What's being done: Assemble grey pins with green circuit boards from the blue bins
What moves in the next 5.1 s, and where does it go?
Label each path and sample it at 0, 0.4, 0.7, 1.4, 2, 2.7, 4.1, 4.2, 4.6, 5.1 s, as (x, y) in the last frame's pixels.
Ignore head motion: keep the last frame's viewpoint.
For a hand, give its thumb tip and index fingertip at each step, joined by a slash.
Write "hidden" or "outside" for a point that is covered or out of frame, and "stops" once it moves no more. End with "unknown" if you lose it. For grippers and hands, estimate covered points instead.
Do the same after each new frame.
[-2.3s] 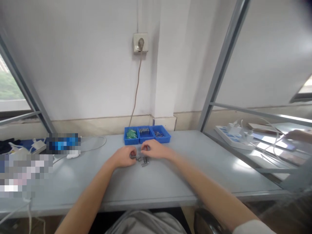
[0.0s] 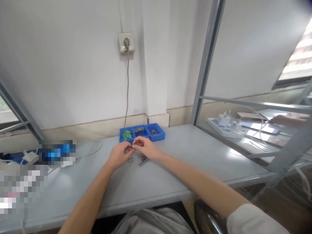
small grey cylindrical pins: (132, 148) (131, 147) (133, 144) (141, 129) hidden hidden hidden hidden hidden hidden
left hand: (133, 150)/(131, 150) (132, 150)/(130, 152) (133, 149)/(130, 149) (132, 147)/(129, 149) (132, 147)/(130, 150) (132, 148)/(131, 150) (131, 147)/(130, 150) (130, 149)/(131, 150) (130, 160)/(133, 157) (137, 160)/(137, 158)
right hand: (133, 147)/(133, 145) (131, 148)/(136, 146) (133, 145)/(136, 143) (141, 131)/(140, 130) (142, 133)/(140, 134) (141, 131)/(139, 132) (141, 129)/(140, 129) (140, 131)/(138, 131) (142, 154)/(141, 153) (142, 149)/(141, 152)

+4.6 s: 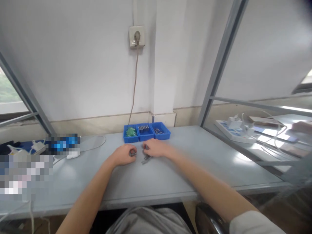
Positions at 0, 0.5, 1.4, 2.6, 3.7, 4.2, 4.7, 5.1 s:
small grey cylindrical pins: (134, 155) (138, 155) (136, 145) (146, 129) hidden hidden hidden hidden
small grey cylindrical pins: hidden hidden (139, 156) (139, 156) (139, 156) (139, 156) (141, 153) (142, 141)
left hand: (133, 157)/(136, 154) (140, 157)/(140, 155) (137, 148)/(134, 150) (136, 146)/(136, 147) (136, 147)/(136, 148) (136, 157)/(138, 155) (134, 157)/(135, 156) (140, 158)/(140, 157)
right hand: (146, 152)/(145, 151) (146, 147)/(144, 149) (136, 145)/(140, 143) (147, 132)/(146, 131) (146, 129)/(144, 129) (143, 151)/(142, 151) (144, 156)/(141, 155) (141, 143)/(140, 141)

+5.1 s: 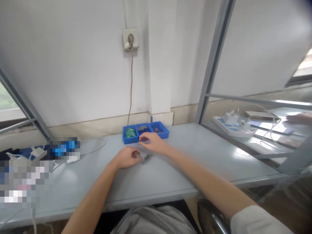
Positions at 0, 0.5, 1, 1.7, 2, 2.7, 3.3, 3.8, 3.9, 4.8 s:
small grey cylindrical pins: (141, 142) (135, 144) (134, 145) (144, 130) (145, 128) hidden hidden hidden hidden hidden
small grey cylindrical pins: hidden (139, 159) (139, 159) (139, 159) (139, 159) (139, 159) (139, 159) (139, 159) (139, 159) (137, 147)
left hand: (140, 159)/(140, 157) (136, 147)/(137, 145) (134, 147)/(133, 148) (137, 147)/(134, 146) (136, 147)/(135, 147) (136, 146)/(135, 147) (136, 147)/(135, 148) (136, 148)/(135, 148) (137, 151)/(136, 150) (137, 151)/(137, 149)
right hand: (140, 143)/(139, 142) (136, 146)/(137, 146) (134, 146)/(136, 146) (144, 132)/(142, 129) (146, 130)/(144, 128) (147, 130)/(145, 131) (147, 131)/(146, 131) (148, 129)/(145, 129) (147, 127)/(144, 128) (139, 146)/(140, 150)

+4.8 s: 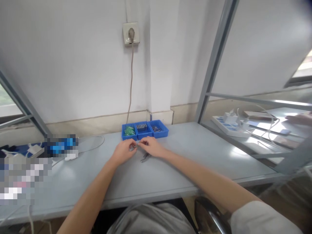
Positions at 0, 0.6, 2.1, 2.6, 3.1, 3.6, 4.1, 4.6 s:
small grey cylindrical pins: (136, 145) (135, 145) (145, 127) hidden hidden hidden hidden hidden
small grey cylindrical pins: (146, 156) (146, 156) (146, 156) (146, 156) (146, 156) (146, 156) (147, 154) (141, 151)
left hand: (136, 149)/(136, 147) (136, 147)/(134, 146) (136, 147)/(137, 147) (136, 147)/(137, 147) (136, 147)/(137, 147) (135, 147)/(136, 147) (144, 162)/(139, 157) (135, 156)/(134, 156)
right hand: (139, 144)/(139, 148) (136, 145)/(138, 144) (146, 129)/(146, 130) (147, 127)/(147, 128) (147, 126)/(146, 127) (147, 124)/(144, 125) (153, 160)/(144, 156) (142, 157)/(143, 154)

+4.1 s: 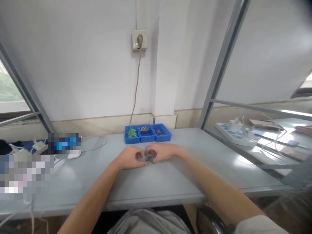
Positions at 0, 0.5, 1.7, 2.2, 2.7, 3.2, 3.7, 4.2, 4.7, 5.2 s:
small grey cylindrical pins: (150, 157) (144, 154) (154, 135) (155, 129) (149, 128) hidden hidden hidden hidden hidden
left hand: (146, 165)/(142, 160) (138, 158)/(137, 159) (140, 155)/(137, 154) stops
right hand: (155, 164)/(147, 159) (144, 160)/(145, 157) (154, 134)/(154, 133) (156, 129)/(155, 126) (151, 130)/(148, 128) (150, 132)/(149, 133) (150, 133)/(149, 133) (149, 134)/(149, 133) (148, 136)/(148, 135) (146, 129)/(144, 129)

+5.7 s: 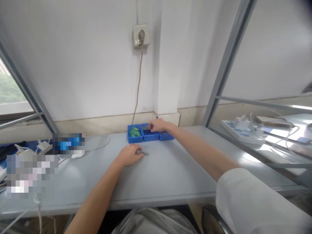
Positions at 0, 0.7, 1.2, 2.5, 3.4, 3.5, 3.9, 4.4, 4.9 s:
small grey cylindrical pin: (146, 154) (146, 154) (146, 154) (146, 154) (146, 154) (146, 154) (143, 150) (151, 133) (153, 133)
right hand: (153, 131)/(151, 130) (153, 131)/(152, 130) (154, 129)/(152, 127) (153, 129)/(153, 126) (151, 126)/(150, 126) (147, 140)/(146, 139) (148, 151)/(144, 153) (151, 131)/(151, 131) (154, 129)/(154, 129)

